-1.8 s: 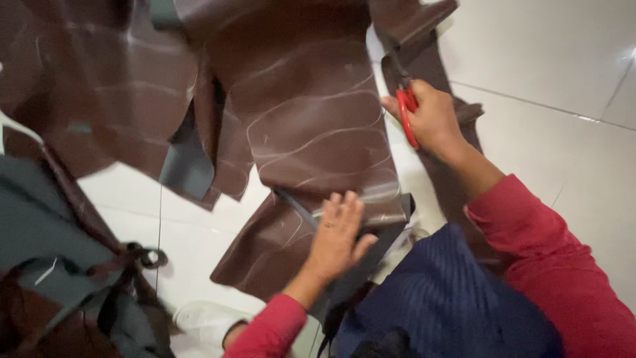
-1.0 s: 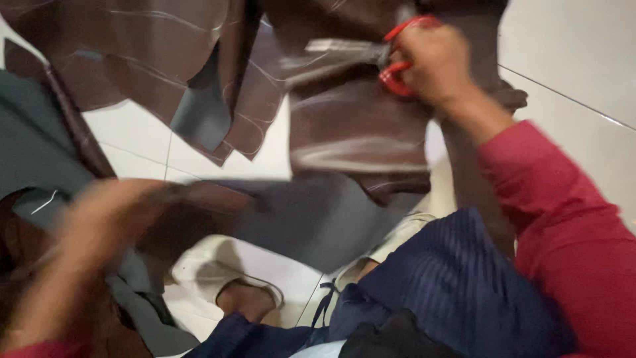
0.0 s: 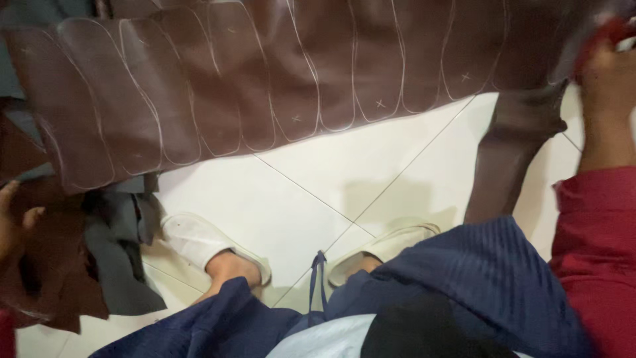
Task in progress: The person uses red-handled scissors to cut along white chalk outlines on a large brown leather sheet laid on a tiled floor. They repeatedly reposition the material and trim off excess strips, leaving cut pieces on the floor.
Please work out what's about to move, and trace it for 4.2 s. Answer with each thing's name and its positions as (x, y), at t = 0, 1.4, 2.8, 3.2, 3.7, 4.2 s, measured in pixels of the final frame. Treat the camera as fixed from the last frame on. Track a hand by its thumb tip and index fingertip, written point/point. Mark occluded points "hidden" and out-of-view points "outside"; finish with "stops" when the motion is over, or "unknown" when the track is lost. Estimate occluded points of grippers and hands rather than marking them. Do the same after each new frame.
red-handled scissors: (599, 42) (338, 183) (271, 205) (267, 209) (258, 203) (252, 205)
large chalk-marked brown leather sheet: (298, 80) (212, 71) (239, 110) (245, 108) (246, 119) (242, 123)
left hand: (57, 172)/(22, 142) (57, 140)/outside (242, 179)/(259, 181) (248, 168)/(246, 156) (248, 175)/(245, 161) (241, 177)/(238, 162)
right hand: (570, 38)/(596, 35) (325, 185)/(330, 197) (261, 210)/(267, 222) (261, 213)/(262, 229) (252, 204)/(251, 225) (245, 207)/(246, 229)

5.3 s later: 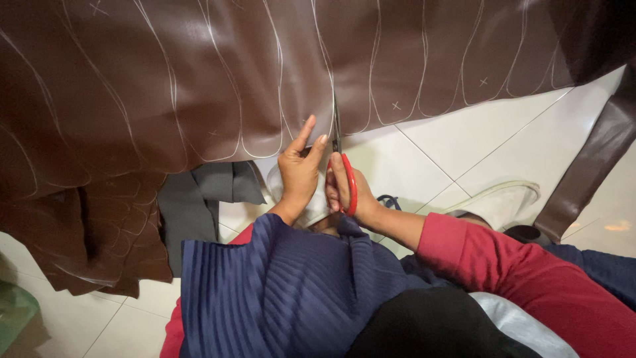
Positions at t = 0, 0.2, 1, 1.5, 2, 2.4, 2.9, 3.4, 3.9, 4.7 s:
red-handled scissors: (340, 154) (341, 154) (342, 133) (351, 132) (350, 107) (354, 103) (353, 104) (347, 86) (345, 84) (340, 86)
large chalk-marked brown leather sheet: (333, 70) (333, 69) (331, 67) (331, 65) (320, 55) (320, 58) (320, 56) (317, 53) stops
right hand: (338, 155)/(332, 186) (339, 154)/(336, 186) (345, 131)/(337, 162) (351, 132)/(348, 163) (351, 111)/(346, 138) (356, 102)/(356, 136) (354, 105)/(362, 142) (346, 87)/(347, 124) (345, 82)/(343, 119) (336, 86)/(337, 120)

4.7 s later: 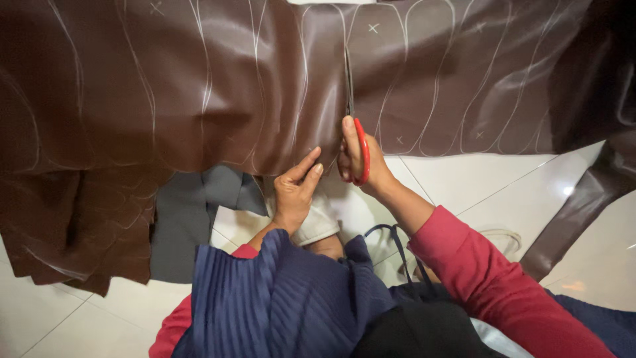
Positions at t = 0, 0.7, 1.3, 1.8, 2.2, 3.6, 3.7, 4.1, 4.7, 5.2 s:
red-handled scissors: (353, 117) (355, 85) (361, 56) (349, 81) (350, 137) (334, 182) (347, 188) (441, 79) (435, 128) (371, 180)
large chalk-marked brown leather sheet: (343, 85) (346, 77) (492, 79) (492, 79) (492, 79) hidden hidden (365, 118) (379, 72) (369, 77)
brown leather piece with sole outlines: hidden hidden (166, 78) (130, 70) (127, 62) hidden hidden hidden hidden hidden
left hand: (320, 168)/(316, 150) (324, 171)/(320, 151) (321, 170)/(319, 152) (230, 110)/(215, 89) (302, 112)/(289, 78) unknown
right hand: (350, 117)/(344, 148) (356, 84)/(348, 121) (360, 59)/(349, 97) (340, 90)/(344, 115) (338, 144)/(346, 159) (332, 211)/(345, 184) (346, 211)/(354, 182) (420, 98)/(467, 58) (414, 138)/(444, 116) (367, 185)/(358, 201)

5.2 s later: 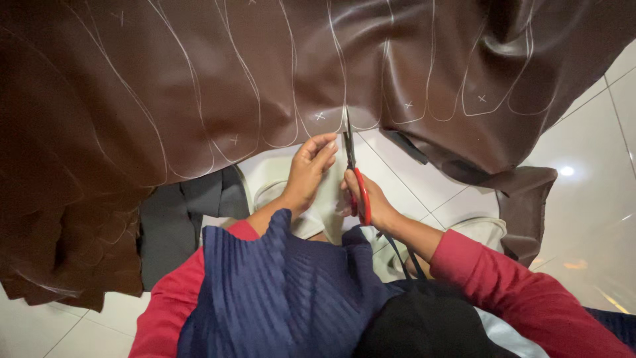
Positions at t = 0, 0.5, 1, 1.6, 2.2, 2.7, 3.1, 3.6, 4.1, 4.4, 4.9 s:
red-handled scissors: (354, 169) (351, 173) (347, 179) (347, 155) (346, 158) (349, 148) (350, 136) (356, 138) (359, 116) stops
left hand: (331, 147)/(333, 137) (340, 134)/(338, 119) (334, 132)/(331, 117) (334, 139)/(330, 119) (334, 140)/(329, 121) (334, 142)/(330, 122) (334, 144)/(330, 123) (331, 145)/(327, 125) (333, 147)/(329, 126) stops
right hand: (349, 174)/(344, 190) (348, 176)/(341, 198) (341, 180)/(338, 206) (350, 154)/(340, 184) (345, 158)/(340, 191) (350, 150)/(343, 181) (354, 136)/(346, 169) (360, 138)/(353, 171) (359, 119)/(363, 154) (362, 116)/(364, 150) (359, 116)/(365, 148)

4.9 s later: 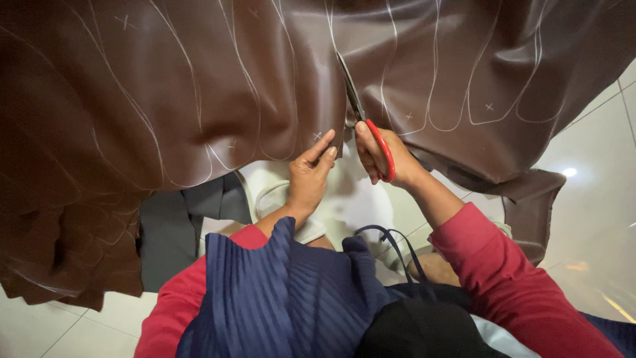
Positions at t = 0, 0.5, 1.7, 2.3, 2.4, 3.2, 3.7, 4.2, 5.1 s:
red-handled scissors: (364, 119) (359, 99) (357, 81) (360, 73) (359, 69) (354, 84) (478, 182) (595, 46) outside
large chalk-marked brown leather sheet: (338, 80) (339, 83) (344, 71) (396, 62) (398, 59) (491, 59) (491, 59) (516, 36) (554, 19)
brown leather piece with sole outlines: hidden hidden hidden hidden hidden (154, 84) (96, 81) stops
left hand: (334, 152)/(332, 132) (336, 155)/(335, 137) (339, 157)/(338, 140) (340, 158)/(340, 141) (340, 159)/(340, 142) (260, 108)/(252, 89) (320, 87)/(326, 37) outside unknown
right hand: (361, 121)/(366, 153) (360, 99)/(361, 138) (355, 85)/(355, 121) (357, 76)/(357, 116) (358, 71)/(358, 109) (346, 93)/(355, 116) (470, 182)/(477, 169) (567, 33)/(621, 30) outside

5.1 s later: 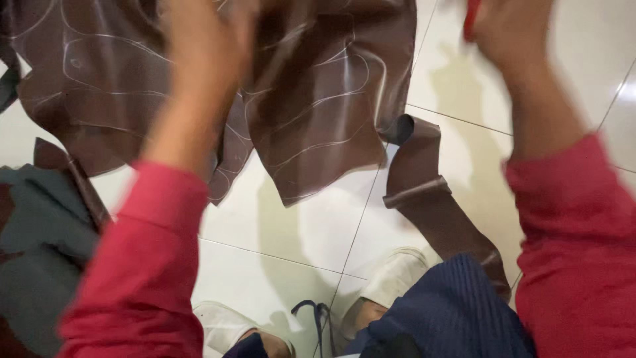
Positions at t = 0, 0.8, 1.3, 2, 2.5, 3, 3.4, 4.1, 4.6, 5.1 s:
red-handled scissors: (471, 18) (512, 214) (465, 246) (426, 266) (425, 222) (423, 215) (423, 214) (415, 199) (416, 201) (416, 184)
large chalk-marked brown leather sheet: (318, 89) (334, 138) (339, 153) (354, 164) (358, 165) (355, 166) (354, 167) (355, 164) (355, 162) (360, 159)
right hand: (465, 13)/(487, 1) (484, 228)/(507, 227) (455, 260)/(480, 252) (427, 279)/(422, 276) (425, 225)/(418, 242) (422, 218)/(423, 239) (418, 219)/(423, 240) (414, 204)/(416, 224) (414, 203)/(417, 224) (415, 186)/(416, 208)

